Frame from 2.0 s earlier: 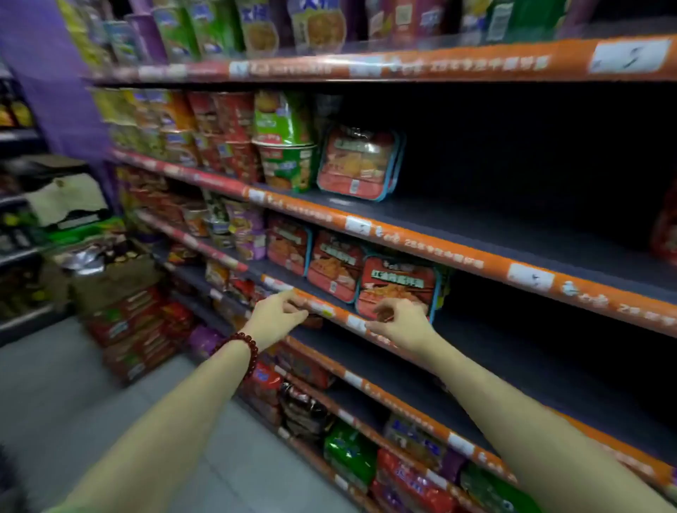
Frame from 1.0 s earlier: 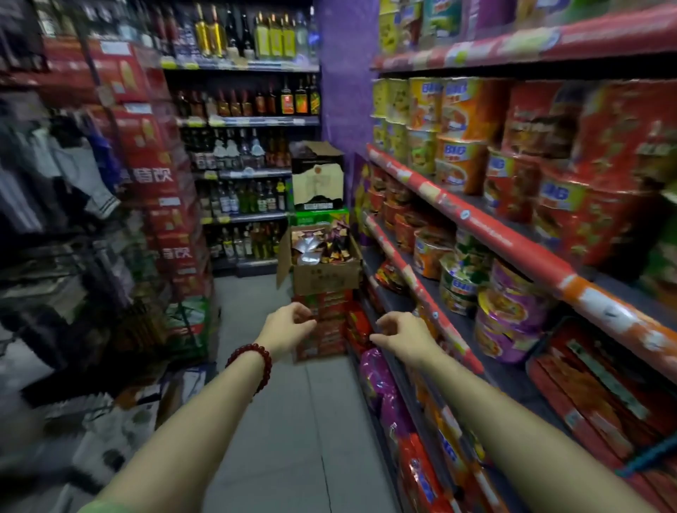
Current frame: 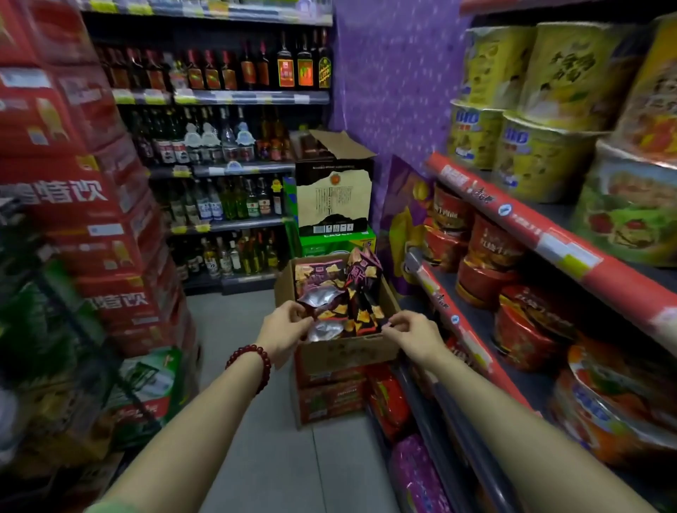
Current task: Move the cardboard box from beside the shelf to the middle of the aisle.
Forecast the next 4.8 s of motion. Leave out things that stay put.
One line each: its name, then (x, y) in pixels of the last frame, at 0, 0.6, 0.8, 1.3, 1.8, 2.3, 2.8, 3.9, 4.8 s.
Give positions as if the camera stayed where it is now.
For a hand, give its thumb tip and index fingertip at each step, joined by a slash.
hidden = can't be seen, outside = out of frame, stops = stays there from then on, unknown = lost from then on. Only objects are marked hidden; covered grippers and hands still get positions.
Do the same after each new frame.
open cardboard box: (341, 315) (339, 312) (342, 315) (344, 324) (348, 323) (331, 314) (316, 306) (361, 379) (353, 501)
left hand: (311, 316)/(304, 311) (311, 279)/(298, 278) (312, 283)/(296, 281) (313, 292)/(296, 287) (297, 299)/(296, 294) (274, 281)/(276, 277) (249, 264)/(257, 261) (300, 300)/(315, 297) (345, 361)/(366, 365)
right hand: (382, 327)/(388, 324) (384, 276)/(390, 277) (383, 282)/(388, 282) (382, 288)/(388, 287) (381, 289)/(384, 290) (370, 275)/(373, 273) (348, 277)/(355, 276) (380, 408)/(395, 409) outside

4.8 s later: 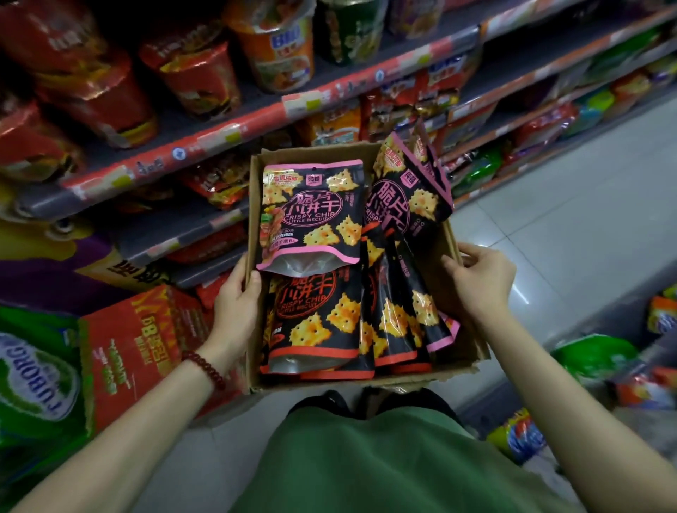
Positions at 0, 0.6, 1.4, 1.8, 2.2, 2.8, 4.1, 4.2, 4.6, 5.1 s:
open cardboard box: (358, 270) (517, 206) outside outside outside outside outside outside (669, 160) (671, 156)
left hand: (256, 270)/(256, 247) (423, 169)/(430, 155) (629, 84)/(648, 78) outside outside outside outside (674, 124)/outside (639, 144)/(643, 142) (651, 132)/(651, 132)
right hand: (448, 255)/(450, 241) (602, 245)/(610, 239) outside outside outside outside outside outside outside outside

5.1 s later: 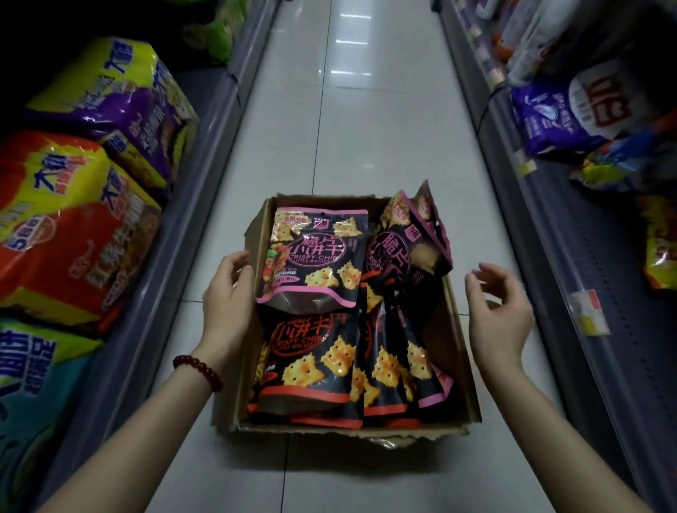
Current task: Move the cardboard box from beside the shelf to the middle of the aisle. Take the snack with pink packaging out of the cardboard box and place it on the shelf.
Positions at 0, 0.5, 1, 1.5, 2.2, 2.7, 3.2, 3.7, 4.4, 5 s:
pink-trimmed biscuit pouch: (314, 257) (318, 255) (321, 253) (338, 254) (331, 256) (293, 186) hidden hidden hidden hidden
pink-trimmed biscuit pouch bunch: (402, 249) (402, 249) (404, 244) (412, 253) (408, 247) (444, 178) hidden hidden hidden hidden
left hand: (248, 264)/(251, 253) (318, 259)/(281, 226) (339, 279)/(275, 226) (332, 272)/(296, 234) (329, 276)/(294, 241) (300, 221)/(276, 203) unknown
right hand: (471, 276)/(477, 267) (428, 251)/(440, 235) (419, 254)/(439, 235) (418, 278)/(429, 257) (426, 262)/(428, 242) (485, 170)/(472, 156) unknown

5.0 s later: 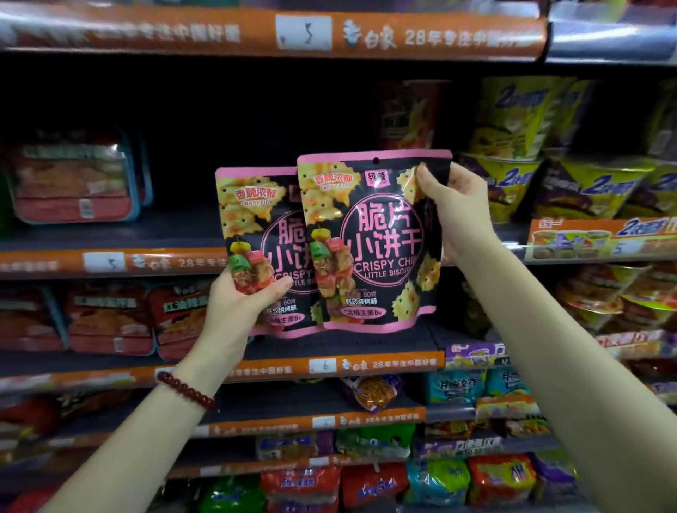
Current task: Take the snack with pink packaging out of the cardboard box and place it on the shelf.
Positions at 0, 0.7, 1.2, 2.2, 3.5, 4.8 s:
pink-trimmed biscuit pouch: (270, 249) (267, 161) (295, 164) (326, 159) hidden hidden
pink-trimmed biscuit pouch bunch: (374, 241) (379, 159) (411, 157) (419, 155) (329, 160) (331, 160)
left hand: (290, 279)/(276, 271) (273, 192)/(257, 172) (293, 211)/(279, 179) (321, 204)/(311, 180) (260, 258)/(260, 231) (414, 255)/(408, 244)
right hand: (417, 169)/(408, 175) (412, 114)/(428, 101) (421, 204)/(431, 173) (431, 191)/(440, 177) (347, 207)/(352, 180) (465, 234)/(472, 220)

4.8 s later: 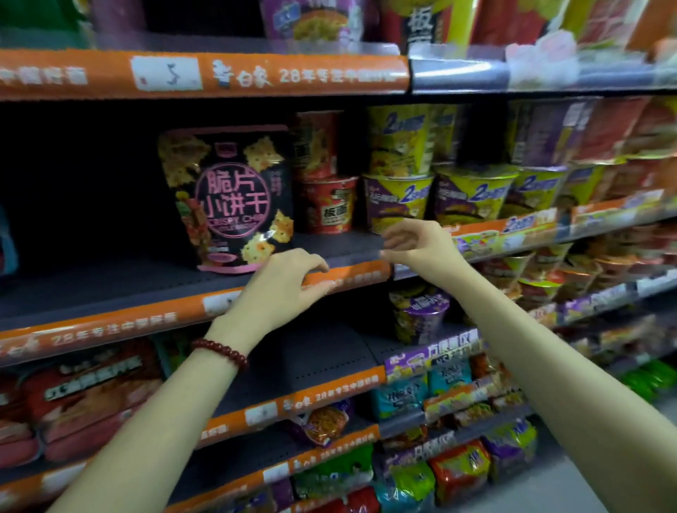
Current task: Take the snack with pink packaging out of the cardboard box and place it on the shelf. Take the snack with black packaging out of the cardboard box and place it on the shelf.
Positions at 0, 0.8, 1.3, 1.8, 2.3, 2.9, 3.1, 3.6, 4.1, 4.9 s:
left hand: (332, 283)/(326, 272) (643, 417)/(632, 407) outside outside outside outside outside outside outside outside
right hand: (378, 254)/(383, 240) outside outside outside outside outside outside outside outside outside

